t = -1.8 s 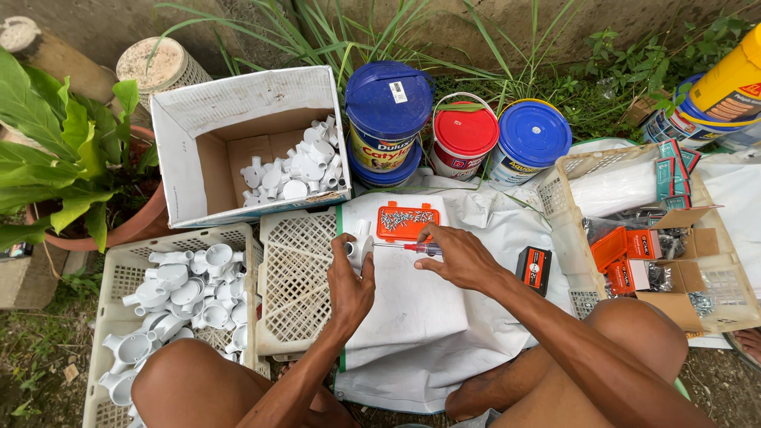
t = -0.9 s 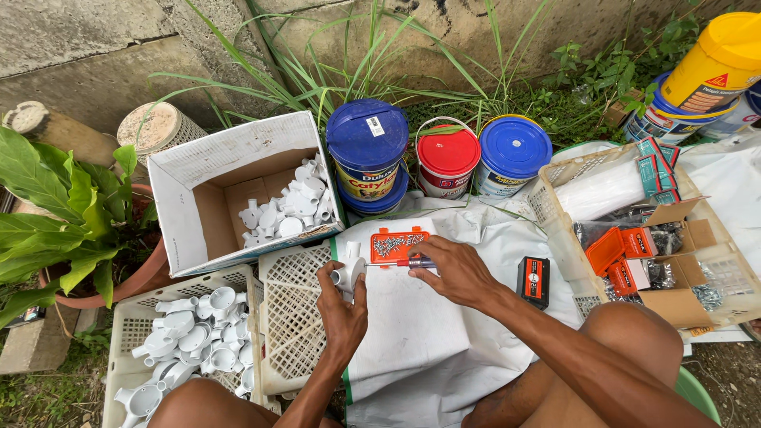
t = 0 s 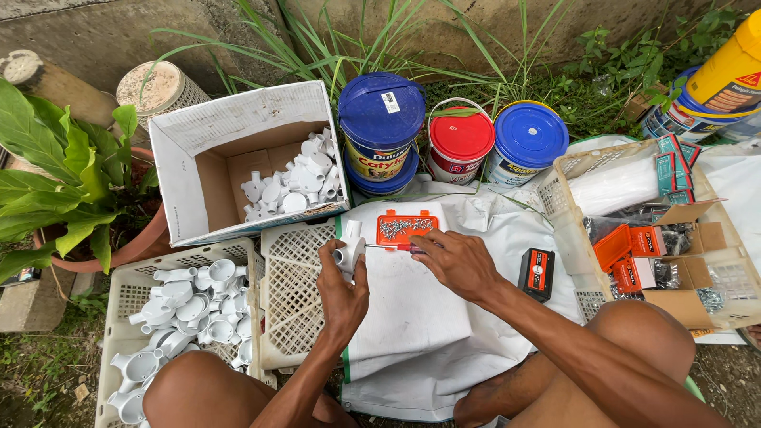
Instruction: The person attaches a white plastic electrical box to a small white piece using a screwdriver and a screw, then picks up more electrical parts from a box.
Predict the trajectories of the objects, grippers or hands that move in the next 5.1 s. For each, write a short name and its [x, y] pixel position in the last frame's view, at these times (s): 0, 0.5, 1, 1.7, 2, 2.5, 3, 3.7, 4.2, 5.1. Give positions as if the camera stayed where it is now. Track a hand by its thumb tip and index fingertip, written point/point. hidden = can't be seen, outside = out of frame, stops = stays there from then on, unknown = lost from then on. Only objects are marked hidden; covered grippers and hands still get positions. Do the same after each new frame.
white plastic electrical junction box: [350, 251] [353, 255] [350, 252] [348, 248] [351, 252] [345, 249] [350, 254] [359, 259] [353, 258] [370, 259]
red and blue handled screwdriver: [407, 247] [410, 254] [407, 249] [404, 247] [406, 252] [401, 251] [404, 256] [412, 261] [420, 257] [402, 283]
left hand: [360, 259]/[344, 247] [363, 265]/[350, 252] [362, 260]/[344, 247] [358, 258]/[342, 245] [361, 262]/[347, 249] [356, 258]/[338, 246] [359, 265]/[345, 251] [368, 269]/[354, 257] [366, 272]/[332, 246] [367, 262]/[359, 240]
right hand: [418, 253]/[410, 241] [416, 256]/[410, 257] [411, 252]/[411, 238] [408, 251]/[409, 237] [406, 252]/[417, 261] [405, 254]/[400, 238] [404, 261]/[407, 260] [413, 264]/[414, 276] [421, 260]/[428, 268] [431, 238]/[426, 234]

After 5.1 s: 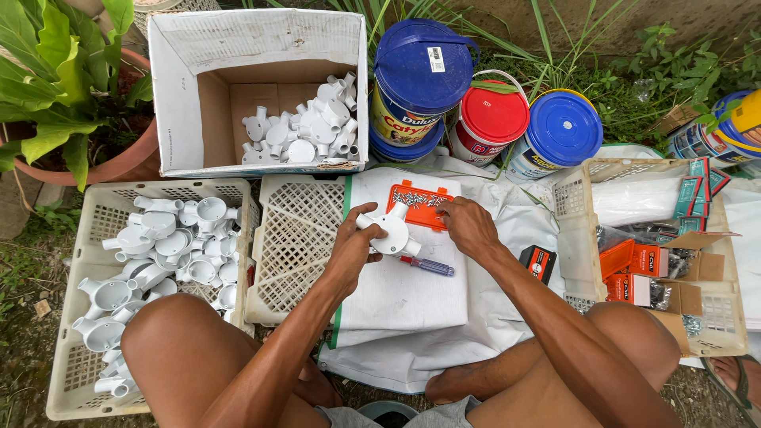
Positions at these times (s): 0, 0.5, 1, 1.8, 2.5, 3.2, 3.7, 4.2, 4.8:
left hand: [386, 235]/[378, 208] [396, 238]/[387, 213] [401, 241]/[392, 212] [406, 247]/[398, 218] [407, 244]/[396, 218] [403, 242]/[391, 216] [405, 244]/[391, 218] [405, 248]/[393, 219] [393, 239]/[375, 210]
right hand: [446, 218]/[441, 212] [437, 217]/[438, 213] [416, 230]/[414, 226] [416, 235]/[415, 229] [413, 229]/[412, 224] [410, 230]/[407, 224] [410, 227]/[407, 223] [411, 225]/[410, 228] [419, 239]/[424, 230]

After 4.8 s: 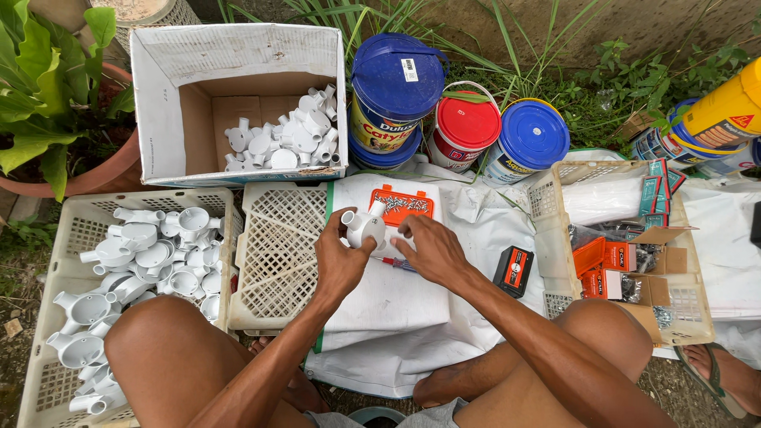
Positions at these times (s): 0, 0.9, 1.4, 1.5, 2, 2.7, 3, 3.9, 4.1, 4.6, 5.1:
white plastic electrical junction box: [369, 231] [347, 215] [349, 216] [348, 215] [349, 215] [348, 215] [347, 214] [349, 216] [349, 217] [352, 220] [353, 222]
red and blue handled screwdriver: [396, 263] [406, 235] [405, 235] [404, 233] [405, 232] [405, 231] [404, 230] [405, 233] stops
left hand: [372, 240]/[354, 213] [356, 231]/[341, 203] [360, 231]/[346, 203] [360, 231]/[346, 203] [361, 229]/[346, 202] [361, 229]/[345, 202] [362, 228]/[345, 201] [359, 231]/[346, 201] [361, 232]/[346, 205] [360, 236]/[348, 208] [359, 239]/[349, 207]
right hand: [397, 240]/[401, 232] [412, 243]/[411, 238] [411, 243]/[411, 238] [411, 241]/[411, 237] [412, 240]/[412, 236] [413, 239]/[411, 235] [414, 240]/[412, 235] [417, 239]/[411, 237] [416, 239]/[411, 228] [413, 243]/[420, 230] [414, 235]/[420, 254]

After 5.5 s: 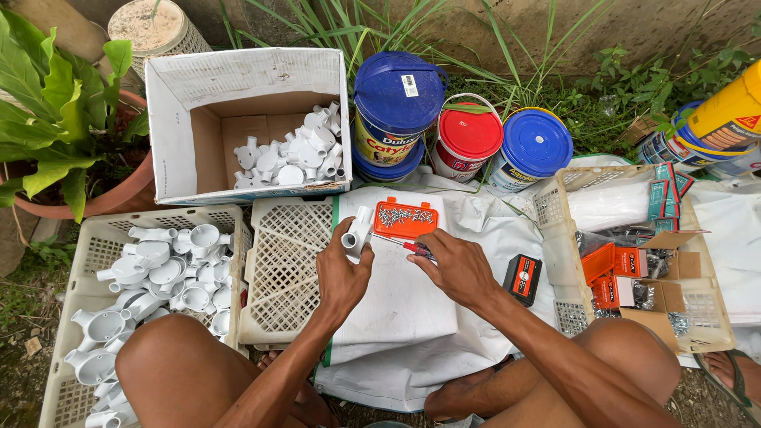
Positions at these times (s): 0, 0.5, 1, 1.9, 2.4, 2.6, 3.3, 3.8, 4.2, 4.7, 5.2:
right hand: [413, 255]/[417, 244] [407, 254]/[411, 258] [420, 246]/[417, 232] [426, 245]/[422, 234] [410, 252]/[416, 260] [414, 256]/[415, 269] [415, 254]/[419, 263] [420, 248]/[413, 234] [413, 253]/[412, 262] [422, 251]/[422, 242] [416, 257]/[413, 270]

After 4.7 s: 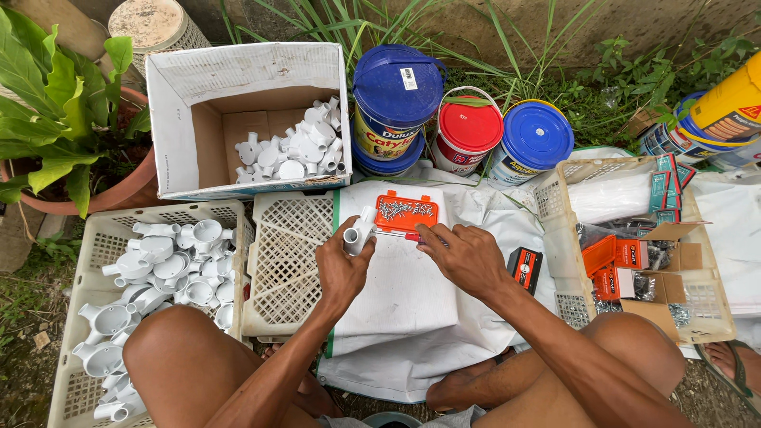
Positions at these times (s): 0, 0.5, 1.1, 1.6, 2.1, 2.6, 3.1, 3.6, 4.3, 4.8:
red and blue handled screwdriver: [414, 237] [415, 252] [407, 239] [412, 251] [409, 238] [404, 248] [412, 255] [405, 242] [410, 248] [410, 250]
right hand: [421, 243]/[422, 234] [416, 249]/[413, 262] [411, 247]/[401, 232] [416, 251]/[406, 249] [415, 245]/[409, 235] [407, 252]/[398, 245] [414, 255]/[407, 263] [409, 248]/[403, 235] [412, 248]/[402, 248] [414, 250]/[403, 256]

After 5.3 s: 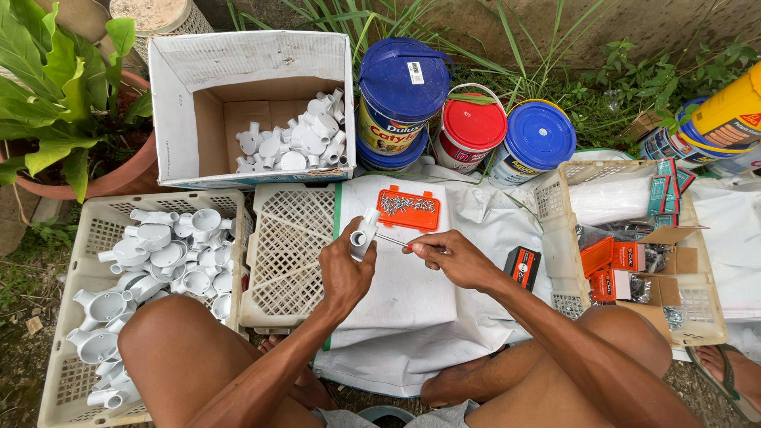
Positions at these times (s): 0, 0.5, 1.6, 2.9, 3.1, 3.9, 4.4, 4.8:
white plastic electrical junction box: [364, 234] [338, 216] [297, 140] hidden hidden hidden hidden hidden
red and blue handled screwdriver: [413, 247] [423, 239] [392, 262] stops
left hand: [375, 245]/[362, 220] [348, 213]/[325, 210] [314, 147]/[303, 144] [315, 162]/[305, 148] [332, 160]/[338, 147] [275, 138]/[279, 131] [152, 227]/[151, 233] [170, 322]/[177, 310]
right hand: [417, 247]/[405, 252] [426, 245]/[426, 239] [404, 270]/[399, 260] [407, 275]/[398, 263] [407, 275]/[401, 264] [399, 281]/[399, 261] [403, 266]/[408, 245] [410, 258]/[414, 240]

